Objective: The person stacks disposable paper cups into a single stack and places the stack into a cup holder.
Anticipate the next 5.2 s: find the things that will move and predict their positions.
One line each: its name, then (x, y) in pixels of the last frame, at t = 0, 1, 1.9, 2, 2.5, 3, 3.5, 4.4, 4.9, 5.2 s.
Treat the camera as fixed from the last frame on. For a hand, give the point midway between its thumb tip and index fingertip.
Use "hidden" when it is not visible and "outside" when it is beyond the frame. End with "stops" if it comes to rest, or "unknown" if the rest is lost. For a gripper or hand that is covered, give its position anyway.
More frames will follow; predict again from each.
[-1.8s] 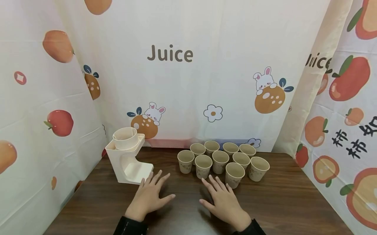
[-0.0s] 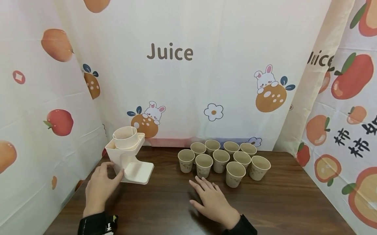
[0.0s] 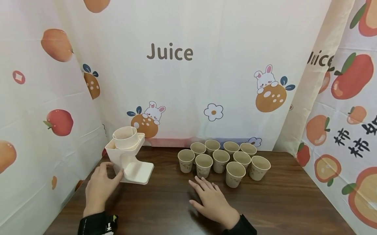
white plastic cup holder: (127, 158) (127, 158) (130, 160) (131, 161) (135, 162) (138, 163) (142, 164) stops
left hand: (115, 169) (114, 163) (118, 166) (119, 167) (124, 168) (128, 170) (131, 171) (132, 171) (128, 175) (130, 179)

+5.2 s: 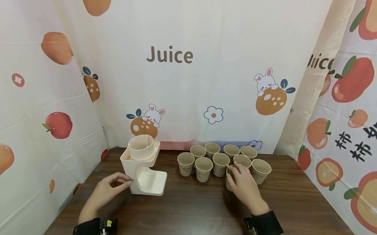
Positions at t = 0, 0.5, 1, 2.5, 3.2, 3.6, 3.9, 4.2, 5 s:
tan paper cup: (234, 179) (234, 179) (232, 181) (217, 190) (202, 196) stops
left hand: (129, 183) (141, 193) (151, 194) (198, 191) (207, 195) (207, 195) (207, 197) stops
right hand: (228, 172) (227, 173) (226, 175) (210, 186) (194, 197) (194, 193) (196, 189) (198, 184) (204, 172)

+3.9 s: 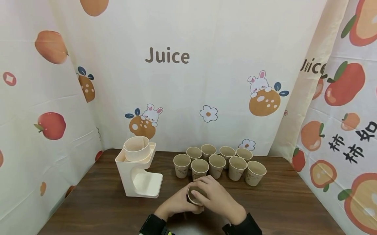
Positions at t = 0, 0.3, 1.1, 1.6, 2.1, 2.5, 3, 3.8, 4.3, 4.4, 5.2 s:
right hand: (192, 191) (195, 186) (201, 174) (196, 168) (193, 166) (192, 167) (192, 170) (194, 173) (194, 174) (194, 174) (199, 170)

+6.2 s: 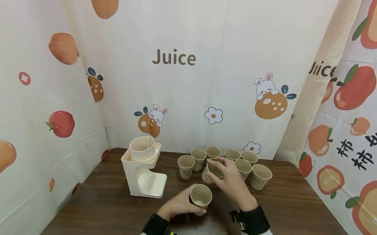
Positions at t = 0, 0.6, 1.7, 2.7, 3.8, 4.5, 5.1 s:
tan paper cup: (213, 171) (214, 169) (205, 185) (200, 193) stops
right hand: (208, 169) (210, 168) (198, 185) (194, 194) (192, 196) (213, 178) (234, 169)

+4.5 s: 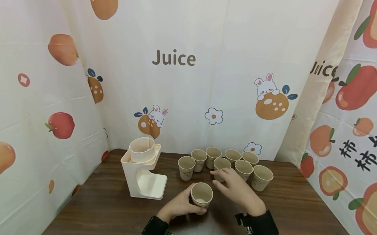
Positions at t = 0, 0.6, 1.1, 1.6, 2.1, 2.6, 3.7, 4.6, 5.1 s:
tan paper cup: (262, 178) (262, 178) (262, 178) (260, 178) (260, 179) (261, 181) (264, 175) (256, 170) (242, 170)
right hand: (213, 179) (234, 170) (254, 168) (258, 169) (257, 170) (258, 172) (260, 167) (252, 164) (236, 165)

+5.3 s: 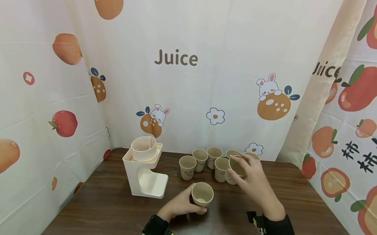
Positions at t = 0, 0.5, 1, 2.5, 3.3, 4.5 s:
tan paper cup: (237, 170) (226, 172) (212, 179) (201, 192) stops
right hand: (231, 166) (220, 169) (205, 178) (194, 193) (194, 196) (217, 177)

